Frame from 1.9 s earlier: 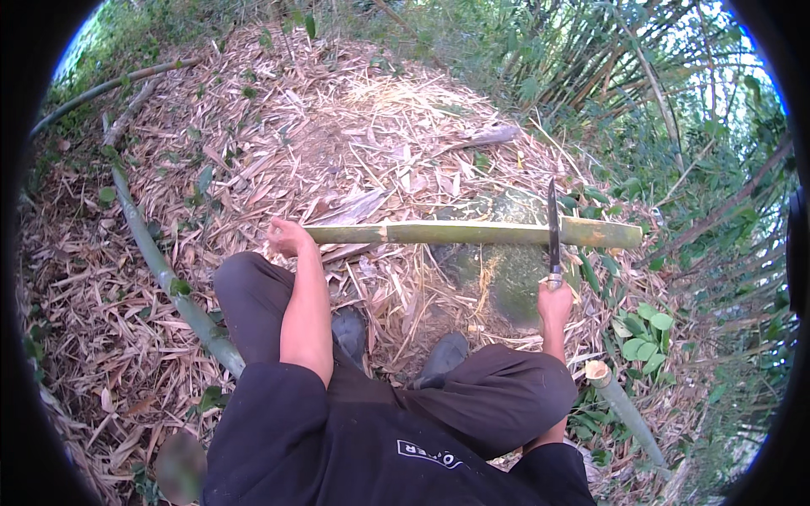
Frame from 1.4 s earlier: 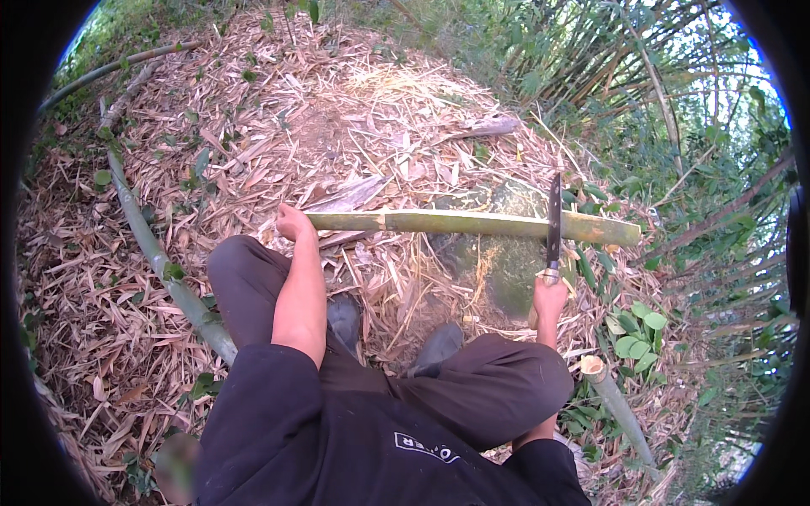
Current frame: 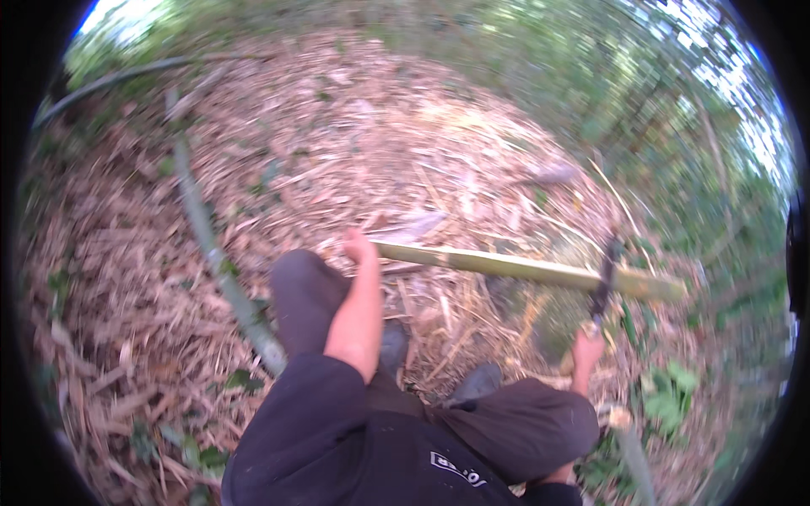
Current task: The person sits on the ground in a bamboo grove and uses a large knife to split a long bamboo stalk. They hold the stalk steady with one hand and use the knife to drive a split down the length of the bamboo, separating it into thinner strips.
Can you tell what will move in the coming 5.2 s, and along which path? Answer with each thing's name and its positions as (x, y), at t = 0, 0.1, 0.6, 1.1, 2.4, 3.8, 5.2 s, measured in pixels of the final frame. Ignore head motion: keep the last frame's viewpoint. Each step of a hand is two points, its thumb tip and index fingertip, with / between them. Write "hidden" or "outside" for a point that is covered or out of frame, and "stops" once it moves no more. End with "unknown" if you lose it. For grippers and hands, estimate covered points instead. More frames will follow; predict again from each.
large knife with holes in the blade: (604, 291) (605, 293) (604, 289) (597, 288) (591, 294) (590, 298) (692, 253)
long green split bamboo stalk: (516, 267) (521, 269) (512, 268) (516, 267) (549, 275) (538, 273) (362, 103)
left hand: (341, 225)/(347, 234) (349, 228)/(355, 235) (350, 231)/(358, 236) (345, 230)/(351, 237) (413, 246)/(401, 230) (351, 249)/(391, 245) unknown
right hand: (575, 328)/(580, 326) (579, 332)/(581, 332) (583, 327)/(583, 330) (579, 330)/(581, 334) (568, 337)/(570, 335) (569, 344)/(572, 345) (652, 316)/(654, 312)

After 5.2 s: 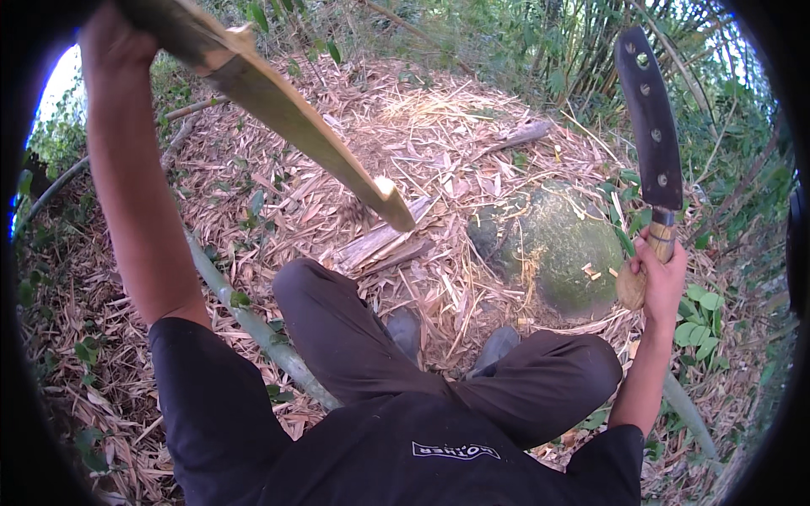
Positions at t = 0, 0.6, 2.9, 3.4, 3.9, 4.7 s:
large knife with holes in the blade: (656, 158) (428, 91) (418, 260) (436, 281) (431, 306) (427, 285)
long green split bamboo stalk: (291, 116) (344, 115) hidden hidden (258, 166) (235, 212)
short pale bamboo strip: hidden hidden hidden hidden (455, 243) (464, 265)
right hand: (632, 233)/(635, 229) (417, 158)/(429, 158) (427, 300)/(431, 299) (431, 314)/(432, 313) (429, 323)/(436, 327) (422, 317)/(432, 320)

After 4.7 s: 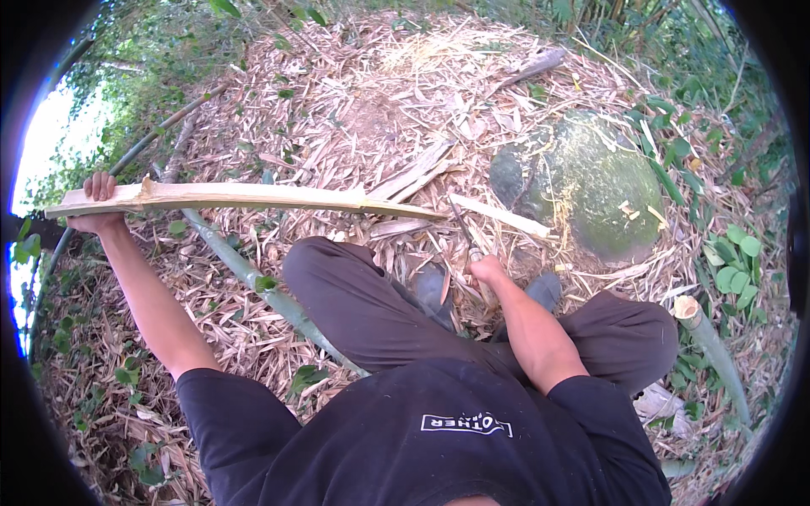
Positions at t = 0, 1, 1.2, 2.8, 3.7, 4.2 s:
long green split bamboo stalk: (247, 195) (224, 75) (234, 94) outside (462, 129) (462, 129)
short pale bamboo strip: (500, 216) (447, 162) (440, 163) hidden (418, 225) (423, 228)
right hand: (464, 271)/(475, 273) (469, 270)/(478, 271) (467, 269)/(478, 268) (476, 255)/(477, 256) (476, 261)/(481, 262) (476, 263)/(481, 263)

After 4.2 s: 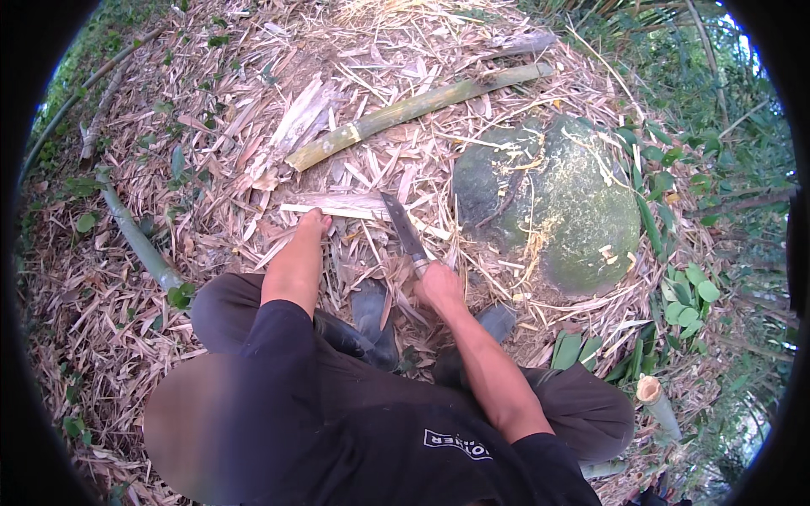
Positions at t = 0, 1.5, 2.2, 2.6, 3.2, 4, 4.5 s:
large knife with holes in the blade: (409, 238) (583, 208) (561, 216) (551, 210) (566, 211) (509, 259) (554, 234)
short pale bamboo strip: (364, 215) (604, 201) (618, 239) (591, 224) (585, 239) (586, 264) (584, 267)
left hand: (317, 204)/(321, 209) (593, 211)/(589, 188) (580, 230)/(571, 209) (563, 216)/(557, 199) (566, 238)/(562, 229) (542, 261)/(551, 246) (551, 268)/(557, 256)
right hand: (427, 279)/(432, 276) (579, 306)/(597, 282) (558, 285)/(569, 278) (560, 278)/(570, 272) (560, 267)/(568, 264) (558, 296)/(571, 288) (561, 306)/(568, 296)

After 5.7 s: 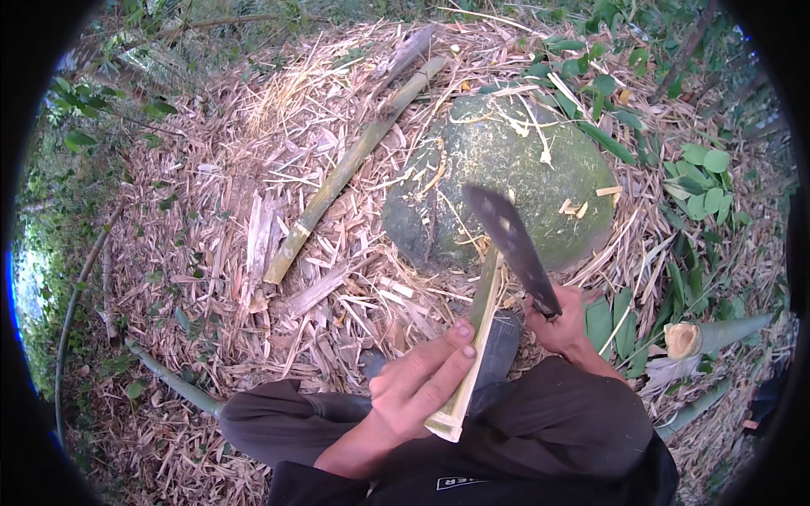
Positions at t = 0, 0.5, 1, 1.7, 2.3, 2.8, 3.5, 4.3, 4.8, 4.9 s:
large knife with holes in the blade: (519, 253) (630, 234) (501, 174) (523, 149) (556, 178) (601, 174) (544, 179) (537, 147) (483, 176) (502, 176)
short pale bamboo strip: (477, 331) (487, 255) (472, 183) (473, 183) (546, 154) (544, 159) (543, 149) (511, 177) (462, 213) (444, 215)
left hand: (470, 370)/(471, 344) (471, 254)/(484, 224) (452, 182)/(454, 167) (449, 177)/(437, 159) (554, 140)/(513, 141) (548, 138)/(515, 138) (570, 136)/(534, 134) (509, 190)/(497, 172) (452, 220)/(446, 205) (423, 217)/(418, 203)
right hand: (531, 313)/(533, 308) (543, 286)/(541, 284) (514, 258)/(516, 249) (527, 243)/(524, 243) (543, 258)/(539, 273) (565, 252)/(559, 265) (541, 234)/(536, 248) (521, 246)/(525, 249) (507, 249)/(517, 256) (506, 244)/(515, 249)

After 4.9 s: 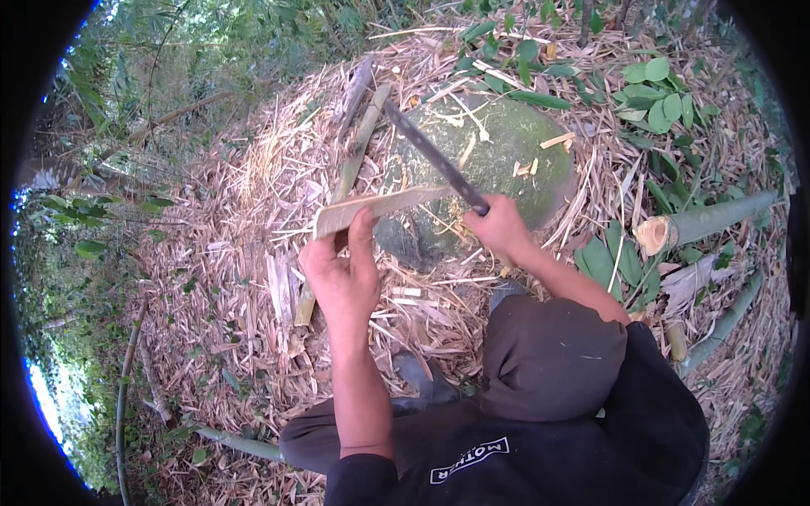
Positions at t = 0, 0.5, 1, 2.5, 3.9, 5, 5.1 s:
large knife with holes in the blade: (443, 164) (433, 181) (433, 208) (465, 210) (514, 192) (536, 209) (538, 208)
short pale bamboo strip: (382, 205) (387, 234) (390, 261) (408, 273) (372, 236) hidden hidden
left hand: (367, 211)/(363, 204) (368, 248)/(365, 238) (377, 277)/(369, 263) (388, 308)/(373, 295) (320, 231)/(310, 227) (335, 217)/(328, 219) (340, 233)/(333, 237)
right hand: (467, 217)/(478, 218) (468, 223)/(480, 221) (475, 240)/(484, 234) (498, 241)/(508, 236) (516, 243)/(518, 245) (535, 250)/(537, 254) (538, 251)/(537, 253)

